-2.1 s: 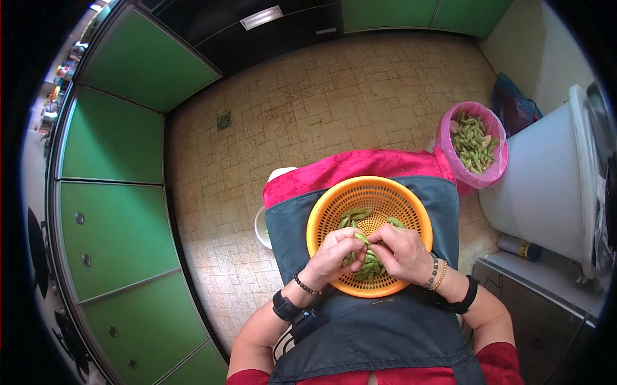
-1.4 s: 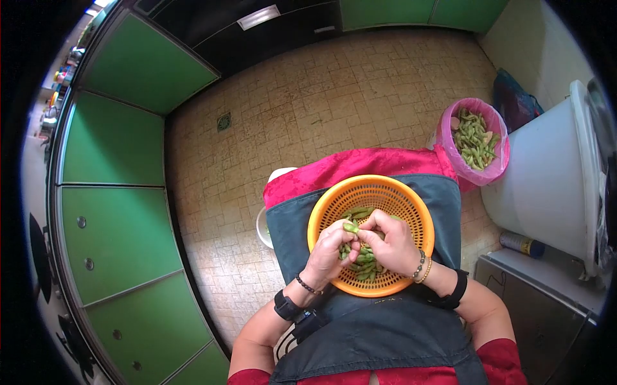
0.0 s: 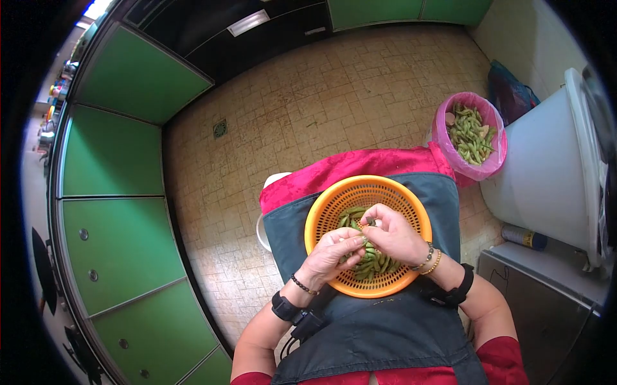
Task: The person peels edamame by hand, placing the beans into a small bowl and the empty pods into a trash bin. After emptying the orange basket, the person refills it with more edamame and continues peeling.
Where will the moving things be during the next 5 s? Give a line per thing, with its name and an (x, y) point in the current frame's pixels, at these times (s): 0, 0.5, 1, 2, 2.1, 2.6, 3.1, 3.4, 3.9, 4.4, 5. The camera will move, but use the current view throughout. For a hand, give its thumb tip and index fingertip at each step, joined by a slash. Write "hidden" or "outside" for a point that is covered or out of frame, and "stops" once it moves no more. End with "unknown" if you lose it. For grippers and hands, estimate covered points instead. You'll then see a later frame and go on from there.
green edamame pod: (364, 229) (482, 147) hidden hidden hidden hidden hidden hidden hidden hidden hidden
left hand: (359, 239)/(363, 240) (358, 232)/(362, 244) (344, 226)/(351, 237) (356, 233)/(356, 242) (360, 238)/(360, 247) (356, 246)/(358, 252) (350, 242)/(356, 247) (352, 242)/(353, 249) (349, 241)/(353, 243) (353, 242)/(356, 246) (365, 241)/(366, 253)
right hand: (365, 230)/(364, 225) (479, 150)/(482, 147) (380, 238)/(380, 232) (368, 242)/(368, 235) (372, 243)/(369, 237) (373, 246)/(367, 239) (368, 239)/(363, 234) (369, 241)/(364, 236) (364, 236)/(363, 233) (363, 227)/(366, 239) (366, 240)/(365, 250)

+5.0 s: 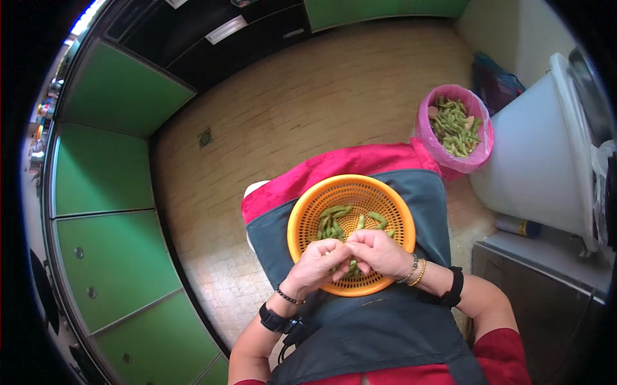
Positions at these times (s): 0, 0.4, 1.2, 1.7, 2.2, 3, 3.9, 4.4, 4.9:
left hand: (345, 246)/(348, 257) (351, 254)/(354, 255) (221, 250)/(225, 249) (236, 250)/(240, 248) (229, 231)/(242, 236) (335, 232)/(336, 239) (331, 236)/(336, 240) (332, 237)/(336, 237) (345, 232)/(345, 244)
right hand: (347, 245)/(347, 254) (352, 248)/(357, 251) (362, 226)/(359, 224) (346, 247)/(343, 240) (340, 226)/(339, 224) (352, 228)/(349, 226) (352, 245)/(353, 241) (342, 224)/(347, 234) (348, 231)/(344, 230)

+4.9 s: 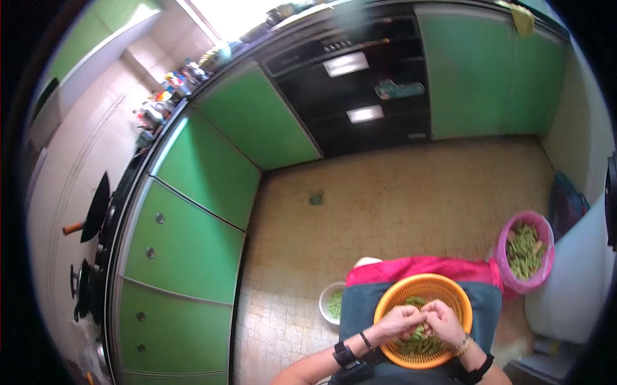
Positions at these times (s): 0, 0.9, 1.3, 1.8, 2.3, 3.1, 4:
left hand: (423, 314)/(418, 324) (422, 316)/(426, 317) (409, 305)/(415, 309) (416, 312)/(419, 316) (424, 318)/(424, 327) (422, 316)/(417, 327) (416, 318)/(416, 325)
right hand: (425, 314)/(423, 313) (427, 307)/(416, 305) (419, 332)/(420, 325) (423, 340)/(417, 333) (421, 324)/(430, 322) (423, 331)/(422, 325) (427, 323)/(427, 320)

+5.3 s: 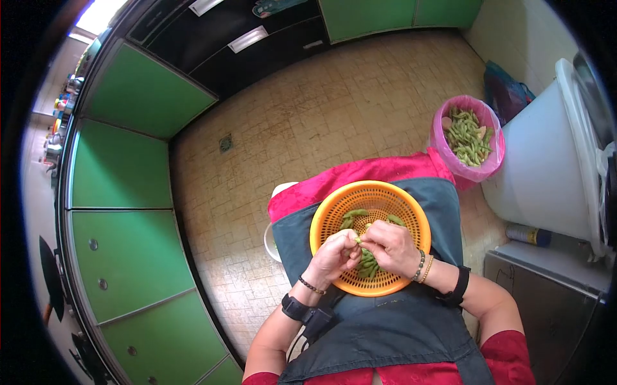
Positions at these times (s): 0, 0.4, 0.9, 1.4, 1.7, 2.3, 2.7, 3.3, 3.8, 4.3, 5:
green edamame pod: (359, 240) (359, 235) (366, 237) (366, 239) (375, 231) (366, 236) (357, 236) (354, 232) (367, 235) (366, 234) (370, 230)
left hand: (352, 240)/(354, 243) (354, 237)/(356, 241) (362, 242)/(362, 247) (361, 242)/(368, 240) (369, 236)/(371, 238) (357, 233)/(362, 242) (353, 239)/(358, 241) (349, 239)/(350, 242) (364, 233)/(369, 243) (362, 235)/(364, 244) (359, 233)/(364, 231)
right hand: (366, 244)/(370, 242) (366, 236)/(369, 236) (371, 231)/(371, 235) (372, 240)/(374, 234) (383, 220)/(382, 218) (372, 239)/(371, 234) (366, 241)/(368, 237) (362, 225)/(366, 238) (364, 236)/(366, 241) (366, 231)/(365, 230) (372, 209)/(368, 220)

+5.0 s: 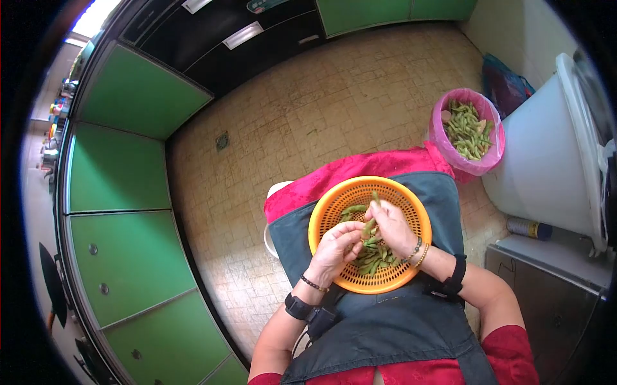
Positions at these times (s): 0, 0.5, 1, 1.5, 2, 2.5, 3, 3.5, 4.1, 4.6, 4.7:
green edamame pod: hidden hidden (370, 226) (358, 229) (360, 235) (359, 232) (352, 228) (350, 225) (360, 230) stops
left hand: (359, 231)/(363, 229) (339, 224)/(347, 230) (361, 231)/(362, 236) (351, 229)/(354, 236) (356, 234)/(359, 238) (351, 239)/(357, 240) (347, 233)/(352, 232) (345, 231)/(351, 228) (359, 239)/(362, 237) (362, 237)/(362, 244) (358, 233)/(364, 239)
right hand: (372, 206)/(368, 217) (369, 235)/(367, 230) (370, 236)/(371, 232) (369, 235)/(371, 228) (363, 244)/(369, 232) (359, 237)/(363, 234) (355, 230)/(363, 229) (357, 229)/(361, 226) (360, 220)/(367, 229) (364, 236)/(370, 248) (366, 236)/(376, 246)

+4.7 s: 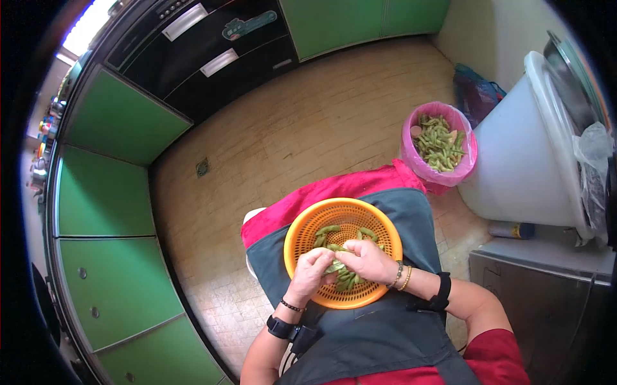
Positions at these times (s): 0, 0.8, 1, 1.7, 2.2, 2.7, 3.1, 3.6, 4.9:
green edamame pod: hidden hidden hidden (337, 254) (330, 253) (321, 252) (322, 249) (329, 251) (331, 247)
handful of shelled edamame beans: hidden (311, 268) (311, 268) (325, 272) (320, 273) (316, 272) (316, 271) (321, 269) (329, 270)
left hand: (330, 253)/(336, 259) (304, 241)/(314, 257) (308, 244)/(320, 250) (330, 253)/(335, 257) (327, 257)/(332, 261) (320, 255)/(324, 261) (319, 255)/(326, 258) (322, 249)/(332, 257) (331, 256)/(338, 256)
right hand: (337, 255)/(349, 265) (351, 251)/(348, 245) (351, 252)/(349, 249) (342, 260)/(344, 251) (340, 260)/(336, 252) (336, 261)/(329, 251) (329, 243)/(331, 251) (330, 246)/(333, 252) (332, 248)/(336, 243)

